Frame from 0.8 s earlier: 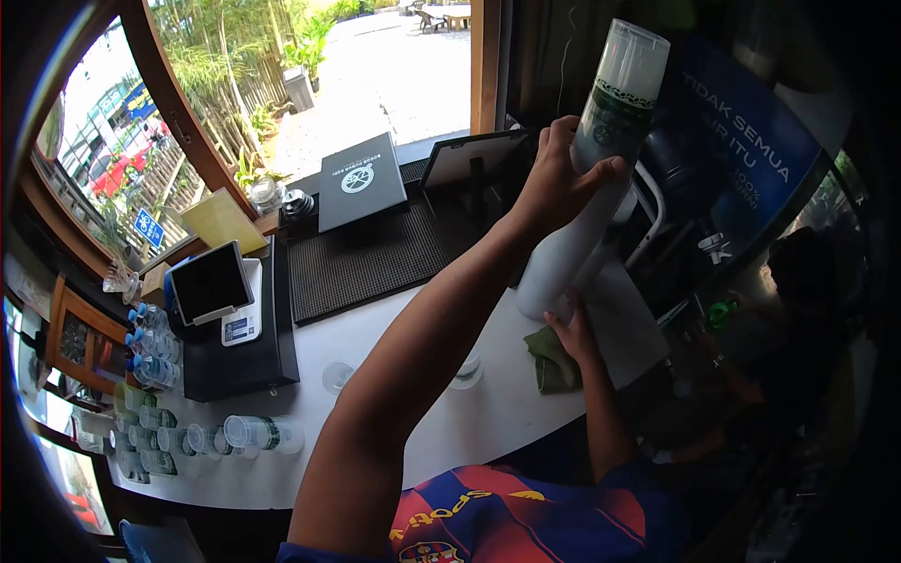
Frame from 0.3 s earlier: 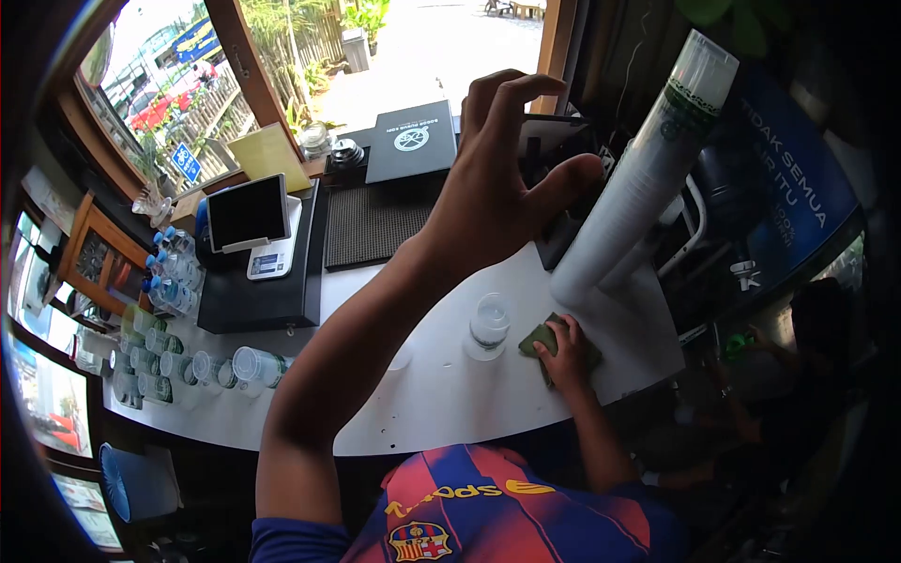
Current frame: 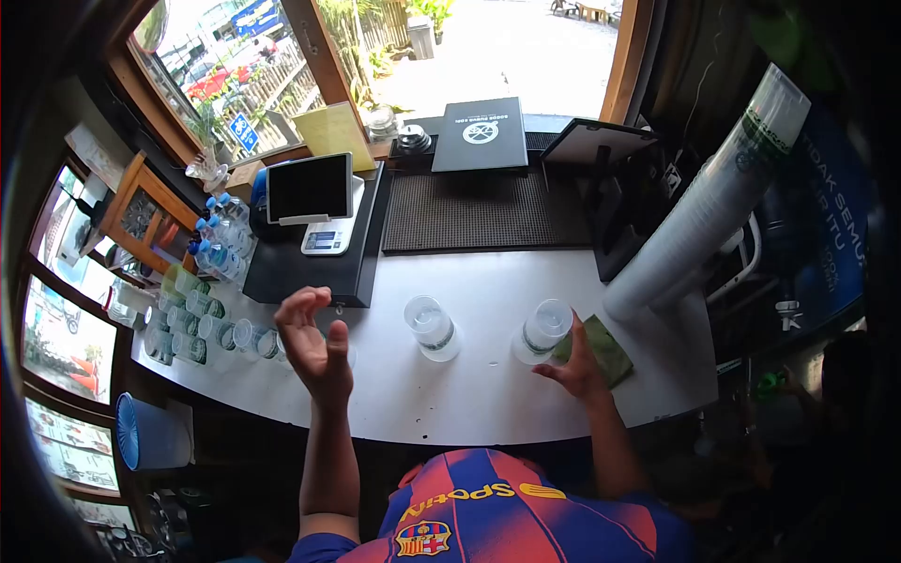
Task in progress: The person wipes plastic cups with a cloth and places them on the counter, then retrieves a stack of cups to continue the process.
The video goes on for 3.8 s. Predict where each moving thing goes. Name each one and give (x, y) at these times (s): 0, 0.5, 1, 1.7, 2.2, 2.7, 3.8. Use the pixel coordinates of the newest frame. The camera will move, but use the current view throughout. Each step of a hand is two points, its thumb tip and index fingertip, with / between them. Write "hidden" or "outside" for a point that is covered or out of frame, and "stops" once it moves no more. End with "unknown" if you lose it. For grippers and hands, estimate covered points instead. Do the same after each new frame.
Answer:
short stack of clear printed cups: (543, 331) (445, 273) stops
short stack of clear printed cups: (431, 328) (431, 328) (406, 327) (371, 323) stops
short stack of clear printed cups: (275, 346) (309, 346) (309, 360) (286, 358) stops
clear cup with green print: (251, 338) (251, 338) (251, 338) (251, 338) (257, 349) (262, 349) (267, 345)
clear cup with green print: (218, 332) (218, 332) (218, 332) (214, 338) (207, 329) (264, 331) (270, 328)
clear cup with green print: (191, 348) (191, 348) (191, 348) (191, 348) (191, 348) (191, 348) (219, 340)
left hand: (344, 323)/(313, 294) (336, 355)/(286, 339) (334, 371)/(299, 354) (225, 342)/(202, 331) (206, 346)/(199, 315) (193, 354)/(166, 360) (207, 357)/(199, 331)
right hand: (535, 367)/(567, 315) (442, 308)/(453, 264) (413, 359)/(429, 317) (247, 363)/(258, 331) (253, 376)/(267, 340) (263, 363)/(271, 338) (233, 375)/(235, 338)

